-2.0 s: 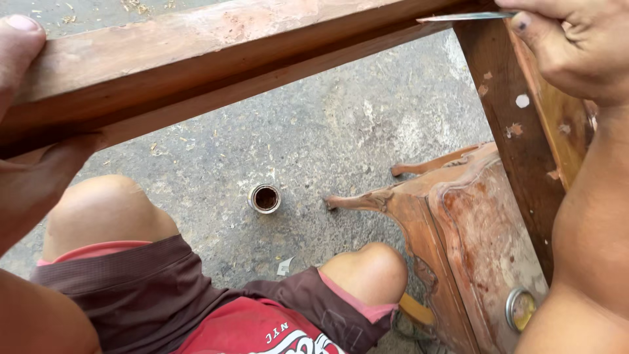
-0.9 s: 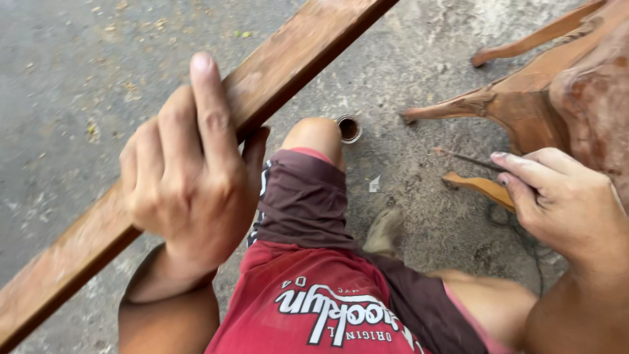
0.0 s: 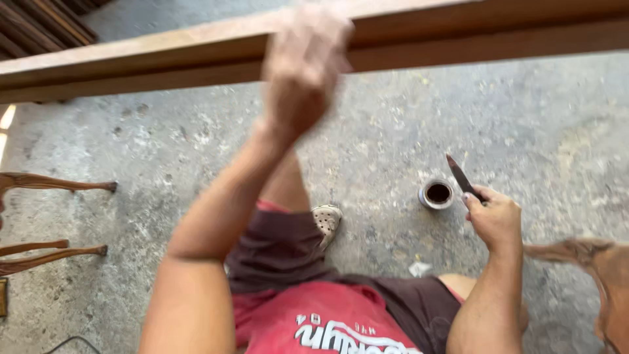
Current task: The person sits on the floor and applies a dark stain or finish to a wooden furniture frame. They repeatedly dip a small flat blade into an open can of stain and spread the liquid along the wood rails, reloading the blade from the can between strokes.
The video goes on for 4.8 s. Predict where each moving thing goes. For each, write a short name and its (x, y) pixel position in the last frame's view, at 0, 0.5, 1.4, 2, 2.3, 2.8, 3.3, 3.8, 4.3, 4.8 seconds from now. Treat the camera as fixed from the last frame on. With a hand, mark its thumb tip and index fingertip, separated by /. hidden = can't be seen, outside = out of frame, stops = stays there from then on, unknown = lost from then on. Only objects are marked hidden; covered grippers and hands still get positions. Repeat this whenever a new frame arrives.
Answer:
small flat knife with dark handle: (465, 182) (430, 175) (465, 167) (474, 149) (481, 74) (489, 42) (507, 40) (504, 25) (492, 39) (501, 43)
open yellow tin can of stain: (436, 195) (436, 195) (437, 191) (339, 173) (341, 174) (342, 172) stops
left hand: (334, 59)/(342, 30) (335, 142)/(381, 135) (429, 198)/(439, 165) (354, 172)/(341, 153) (340, 176)/(333, 154) (343, 177)/(336, 151) (342, 175)/(336, 152) (344, 179)/(336, 150) (343, 176)/(336, 150) (341, 172)/(336, 150)
right hand: (464, 188)/(466, 180) (404, 190)/(424, 167) (458, 177)/(454, 163) (484, 164)/(481, 146) (498, 95)/(496, 78) (508, 57)/(496, 42) (523, 43)/(507, 37) (551, 28)/(512, 22) (523, 45)/(500, 37) (530, 56)/(505, 38)

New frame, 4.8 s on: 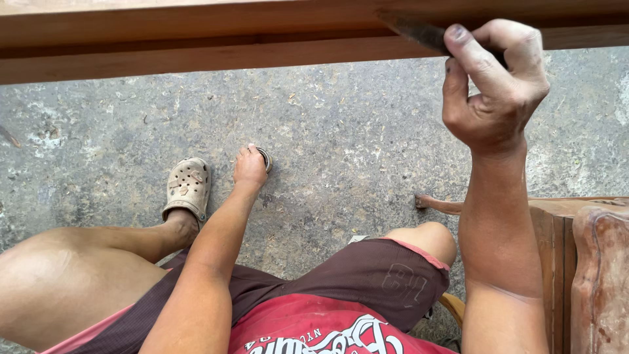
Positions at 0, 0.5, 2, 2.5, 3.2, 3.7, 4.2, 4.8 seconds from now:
small flat knife with dark handle: (439, 40) (430, 36) (430, 36) (339, 157) (326, 165) (307, 140) (301, 171) (321, 182)
open yellow tin can of stain: (261, 160) (262, 160) (257, 160) (254, 163) (252, 167) (238, 155) (248, 155) (250, 135)
left hand: (260, 162)/(249, 138) (260, 163)/(250, 138) (257, 164)/(248, 141) (264, 167)/(249, 139) (267, 177)/(240, 145) (248, 151)/(201, 131) (262, 172)/(250, 129) (269, 154)/(255, 120)
right hand: (463, 55)/(447, 37) (445, 46)/(437, 38) (450, 55)/(434, 41) (345, 165)/(340, 153) (325, 166)/(323, 159) (310, 142)/(305, 139) (315, 184)/(308, 167) (324, 198)/(323, 177)

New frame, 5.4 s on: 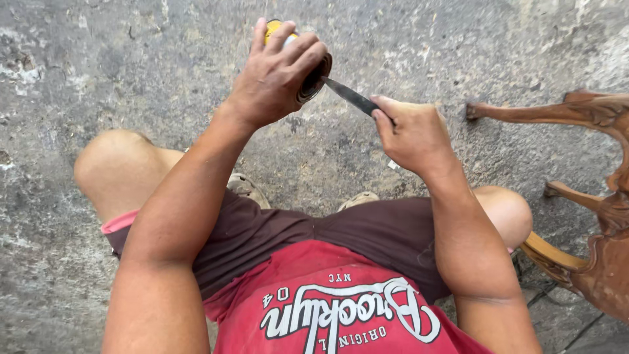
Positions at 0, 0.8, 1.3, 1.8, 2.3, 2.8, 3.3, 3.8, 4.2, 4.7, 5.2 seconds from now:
small flat knife with dark handle: (360, 101) (360, 95) (354, 90) (357, 103) (358, 104) (368, 100) (385, 74) (453, 52) outside outside outside
open yellow tin can of stain: (298, 61) (310, 67) (336, 85) (344, 96) (343, 88) (337, 75) (323, 49) outside outside outside outside
left hand: (311, 72)/(323, 44) (321, 92)/(320, 31) (332, 108)/(342, 53) (346, 121)/(359, 74) (347, 118)/(360, 72) (345, 101)/(345, 43) (334, 85)/(321, 3) (298, 48)/outside (262, 1)/outside outside outside
right hand: (376, 110)/(373, 96) (375, 110)/(371, 97) (364, 113)/(360, 93) (363, 115)/(368, 119) (359, 121)/(366, 121) (385, 104)/(374, 95) (414, 94)/(410, 75) (460, 79)/(464, 59) outside outside unknown

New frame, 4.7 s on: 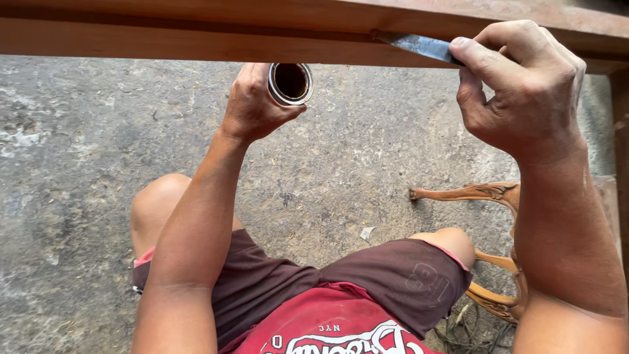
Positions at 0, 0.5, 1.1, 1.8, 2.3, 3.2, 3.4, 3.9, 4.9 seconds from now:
small flat knife with dark handle: (437, 49) (451, 39) (445, 34) (459, 30) (430, 14) (424, 24) (438, 27) hidden hidden
open yellow tin can of stain: (289, 84) (294, 86) (298, 88) (297, 88) (299, 92) (298, 96) (298, 96) (297, 99) (300, 104)
left hand: (304, 108)/(285, 54) (309, 112)/(288, 60) (311, 115)/(296, 64) (314, 114)/(292, 57) (314, 120)/(295, 61) (310, 123)/(297, 67) (311, 122)/(296, 65) (310, 127)/(295, 67) (313, 132)/(298, 74)
right hand: (477, 64)/(462, 52) (498, 44)/(470, 41) (503, 38)/(470, 37) (509, 45)/(488, 41) (492, 26)/(471, 25) (492, 48)/(469, 52) (508, 58)/(486, 63) (511, 49)/(492, 54) unknown

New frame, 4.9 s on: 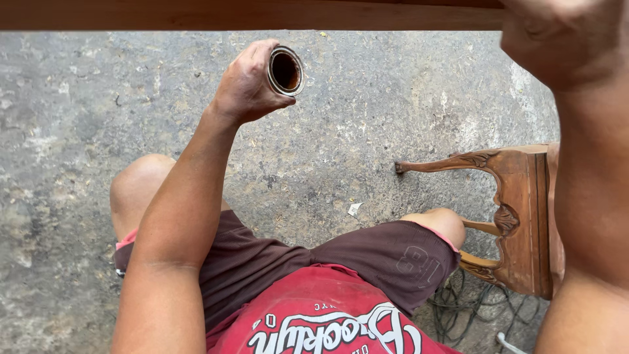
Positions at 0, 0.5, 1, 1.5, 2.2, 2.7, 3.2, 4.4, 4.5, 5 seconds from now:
small flat knife with dark handle: hidden outside (458, 10) (453, 5) (425, 0) (423, 21) outside outside outside outside
open yellow tin can of stain: (284, 72) (286, 72) (287, 73) (289, 73) (291, 73) (293, 73) (297, 72) (296, 73) stops
left hand: (299, 101)/(280, 38) (301, 99)/(287, 40) (301, 102)/(286, 41) (302, 99)/(289, 43) (306, 101)/(293, 44) (304, 101)/(293, 42) (310, 97)/(301, 40) (308, 102)/(298, 43) (305, 102)/(297, 46) (303, 106)/(294, 53)

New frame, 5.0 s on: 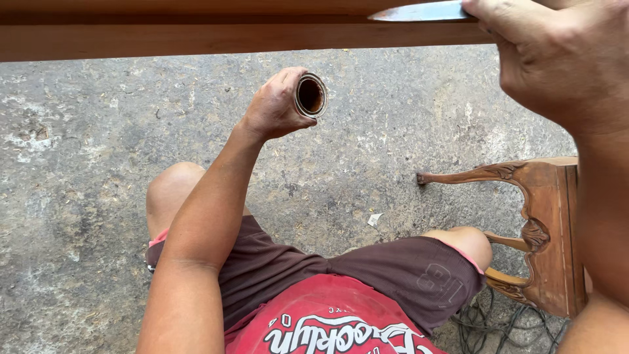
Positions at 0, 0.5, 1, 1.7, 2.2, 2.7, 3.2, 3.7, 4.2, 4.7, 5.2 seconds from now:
small flat knife with dark handle: (444, 11) (461, 17) (378, 156) (389, 160) (398, 163) (378, 165) (380, 164) (400, 166) (400, 158) (399, 150) (388, 147)
open yellow tin can of stain: (309, 95) (310, 95) (332, 135) (367, 160) (379, 146) (371, 145) (361, 150) (369, 146) (367, 145) (348, 120) (348, 122)
left hand: (317, 123)/(308, 73) (320, 121)/(313, 72) (326, 153)/(334, 117) (364, 175)/(376, 140) (378, 171)/(393, 134) (368, 169)/(384, 135) (361, 167)/(373, 132) (368, 162)/(381, 127) (366, 166)/(383, 138) (355, 146)/(353, 99) (354, 143)/(351, 95)
right hand: (516, 37)/(486, 27) (500, 53)/(488, 44) (392, 171)/(390, 169) (379, 192)/(380, 188) (404, 174)/(406, 170) (385, 183)/(389, 174) (388, 183)/(391, 175) (408, 172)/(412, 176) (389, 170)/(392, 172) (413, 160)/(413, 155) (403, 157)/(403, 153)

